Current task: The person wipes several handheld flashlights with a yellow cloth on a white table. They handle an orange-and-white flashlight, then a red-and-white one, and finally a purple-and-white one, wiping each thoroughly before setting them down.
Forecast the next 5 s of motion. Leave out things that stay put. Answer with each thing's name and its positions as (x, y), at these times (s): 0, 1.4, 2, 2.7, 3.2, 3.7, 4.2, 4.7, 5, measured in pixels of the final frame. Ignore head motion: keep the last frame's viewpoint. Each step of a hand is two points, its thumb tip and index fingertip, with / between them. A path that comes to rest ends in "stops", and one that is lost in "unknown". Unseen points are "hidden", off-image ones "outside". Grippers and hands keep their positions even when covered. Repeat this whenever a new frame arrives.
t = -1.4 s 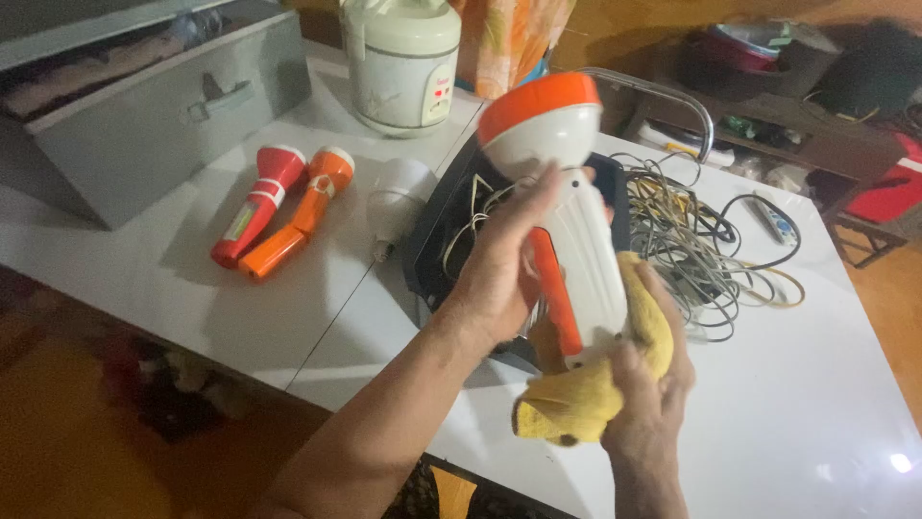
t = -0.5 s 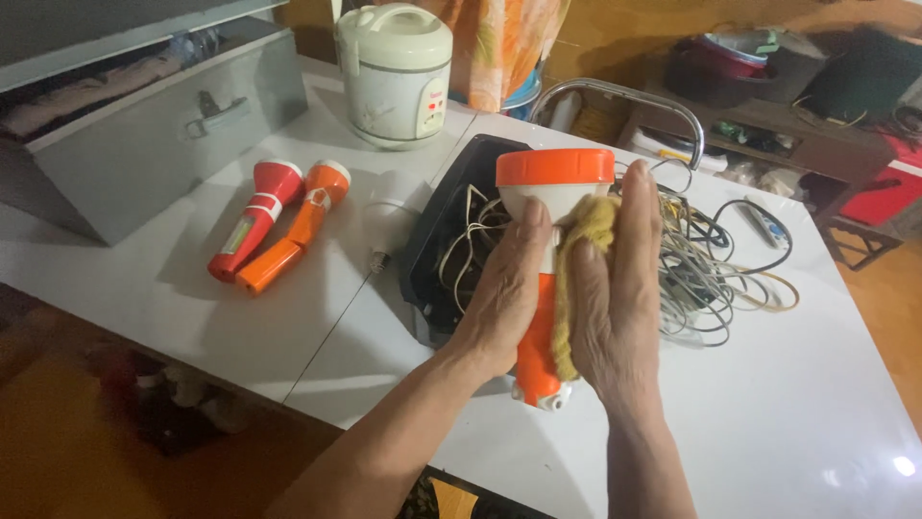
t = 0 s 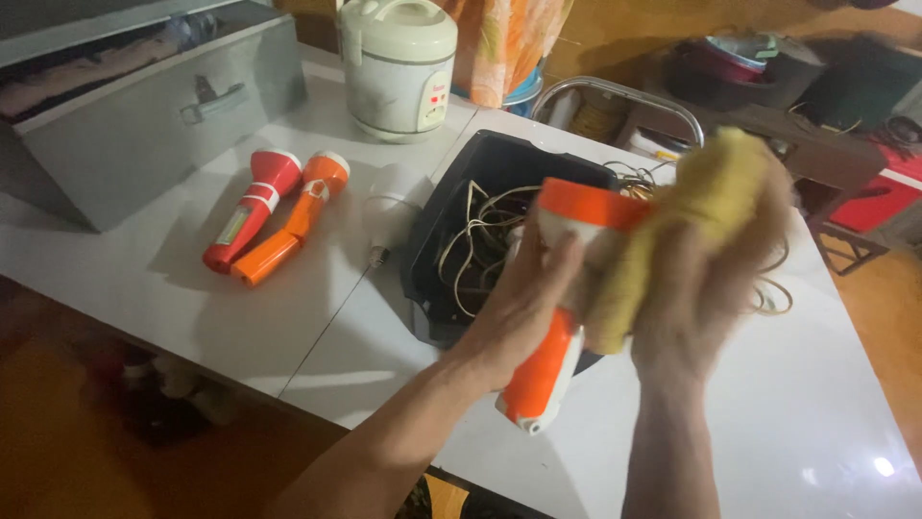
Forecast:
orange-and-white flashlight: (566, 303) (581, 317) (582, 234) (554, 240) (544, 243) (540, 249) (542, 253) (535, 257) (502, 243)
yellow cloth: (677, 223) (712, 258) (569, 317) (578, 386) (592, 355) (581, 346) (574, 345) (607, 350) (653, 389)
left hand: (570, 246)/(578, 213) (602, 275)/(616, 221) (575, 201)/(576, 169) (544, 187)/(556, 193) (545, 208)/(531, 178) (560, 203)/(530, 168) (570, 229)/(538, 184) (546, 204)/(531, 180) (467, 154)/(499, 166)
right hand: (692, 230)/(744, 176) (695, 189)/(660, 162) (585, 320)/(624, 255) (613, 354)/(613, 325) (564, 334)/(606, 290) (559, 303)/(576, 258) (554, 305)/(565, 274) (588, 314)/(601, 273) (657, 359)/(682, 325)

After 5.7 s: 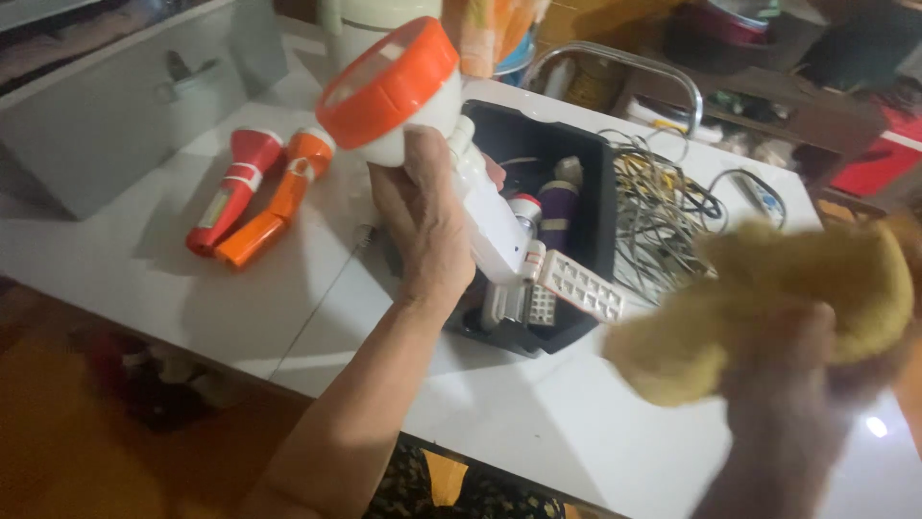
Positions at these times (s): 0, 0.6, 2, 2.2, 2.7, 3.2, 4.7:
orange-and-white flashlight: (473, 195) (443, 190) (503, 199) (535, 200) (538, 217) (548, 204) (537, 254)
yellow cloth: (756, 306) (488, 262) (535, 264) (559, 274) (592, 326) (579, 298) (588, 203)
left hand: (424, 119)/(427, 121) (415, 152)/(427, 142) (477, 144)/(490, 131) (502, 149)/(526, 134) (483, 141)/(562, 170) (568, 144)/(552, 120) (534, 191)/(559, 189)
right hand: (793, 298)/(850, 252) (499, 275)/(517, 213) (514, 289)/(553, 191) (575, 236)/(557, 215) (591, 303)/(561, 273) (548, 303)/(591, 249) (620, 161)/(668, 82)

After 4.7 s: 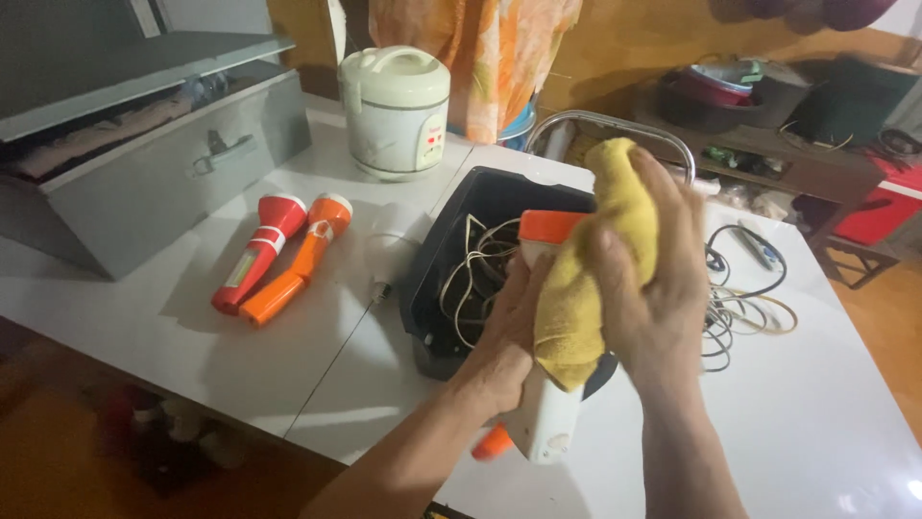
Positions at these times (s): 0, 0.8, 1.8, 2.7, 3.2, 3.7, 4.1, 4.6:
orange-and-white flashlight: (547, 310) (561, 263) (587, 318) (574, 240) (522, 245) (527, 264) (540, 260) (496, 229)
yellow cloth: (591, 267) (565, 352) (693, 230) (625, 356) (608, 358) (569, 418) (571, 401) (662, 351)
left hand: (542, 255)/(565, 249) (534, 234)/(571, 226) (599, 257)/(601, 215) (535, 184)/(551, 165) (526, 168)/(511, 175) (540, 208)/(518, 181) (554, 243)/(516, 180) (534, 223)/(488, 178)
right hand: (616, 231)/(652, 165) (591, 334)/(623, 290) (644, 236)/(641, 215) (624, 347)/(623, 307) (578, 376)/(610, 327) (551, 399)/(583, 342) (562, 354)/(569, 342) (675, 319)/(664, 297)

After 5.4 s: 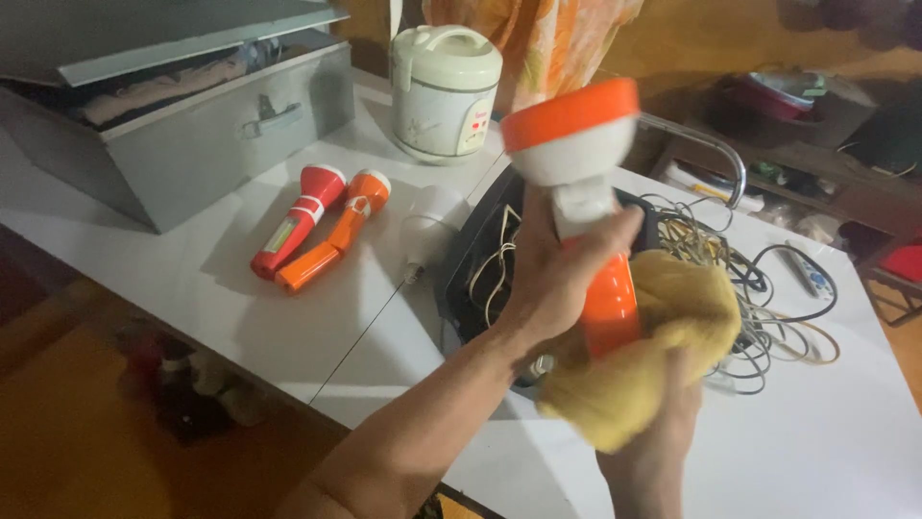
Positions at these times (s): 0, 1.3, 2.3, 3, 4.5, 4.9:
orange-and-white flashlight: (591, 231) (566, 251) (560, 273) (585, 309) (629, 322) (609, 284)
yellow cloth: (648, 353) (633, 363) (549, 377) (660, 275) (740, 284) (661, 313)
left hand: (627, 220)/(597, 177) (564, 211)/(594, 197) (501, 203)/(574, 213) (618, 281)/(614, 223) (677, 352)/(657, 241) (626, 233)/(626, 209)
right hand: (554, 366)/(598, 322) (656, 338)/(632, 304) (534, 401)/(567, 309) (693, 236)/(704, 189) (722, 251)/(741, 194) (647, 310)/(714, 252)

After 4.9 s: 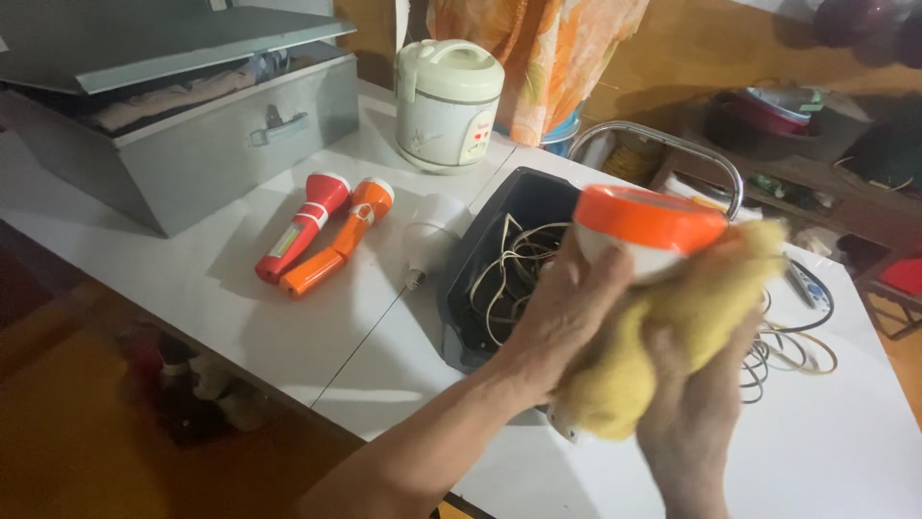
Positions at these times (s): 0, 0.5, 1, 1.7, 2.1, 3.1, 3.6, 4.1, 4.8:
orange-and-white flashlight: (619, 296) (596, 275) (610, 277) (612, 254) (596, 297) (641, 370) (622, 421) (636, 395) (586, 270)
yellow cloth: (670, 324) (629, 391) (661, 409) (625, 342) (611, 385) (738, 343) (736, 353) (756, 335) (595, 396)
left hand: (638, 246)/(636, 223) (564, 199)/(596, 189) (525, 209)/(621, 219) (587, 243)/(599, 217) (579, 224)/(594, 214) (634, 316)/(640, 235) (656, 375)/(667, 300) (647, 347)/(676, 281) (563, 195)/(562, 172)
right hand: (656, 322)/(722, 267) (561, 407)/(658, 341) (666, 399)/(662, 376) (634, 313)/(691, 237) (621, 359)/(652, 298) (790, 278)/(768, 223) (712, 357)/(659, 290) (665, 306)/(691, 233) (557, 416)/(612, 344)

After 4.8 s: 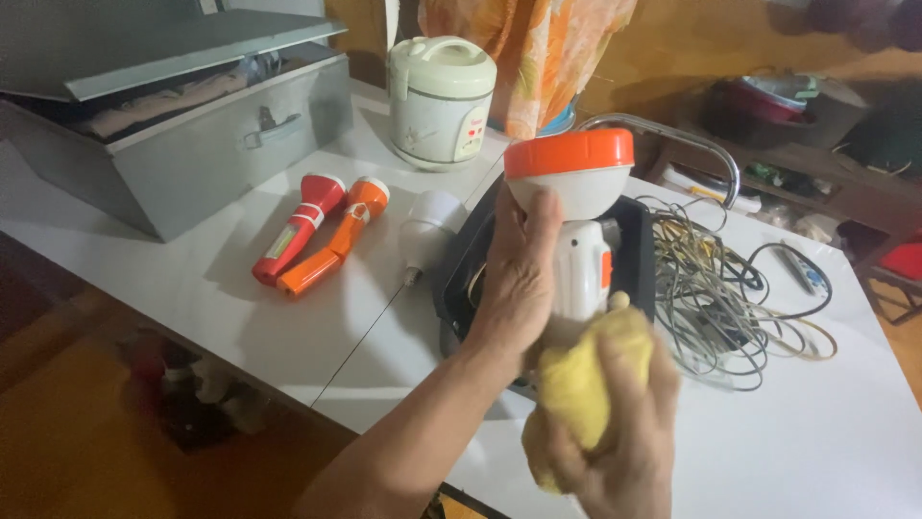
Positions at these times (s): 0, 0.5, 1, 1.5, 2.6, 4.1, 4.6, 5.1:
orange-and-white flashlight: (576, 262) (579, 287) (585, 299) (582, 289) (593, 358) (552, 308) (531, 272) (564, 276)
yellow cloth: (588, 386) (602, 395) (641, 406) (595, 376) (696, 309) hidden (550, 379) (604, 401)
left hand: (549, 188)/(552, 166) (566, 210)/(550, 186) (543, 203)/(607, 225) (577, 242)/(586, 230) (619, 313)/(603, 236) (579, 283)/(575, 239) (516, 199)/(507, 182) (539, 211)/(590, 229)
right hand: (551, 407)/(603, 334) (588, 384)/(635, 295) (609, 415)/(623, 349) (590, 327)/(649, 247) (744, 226)/(693, 216) unknown

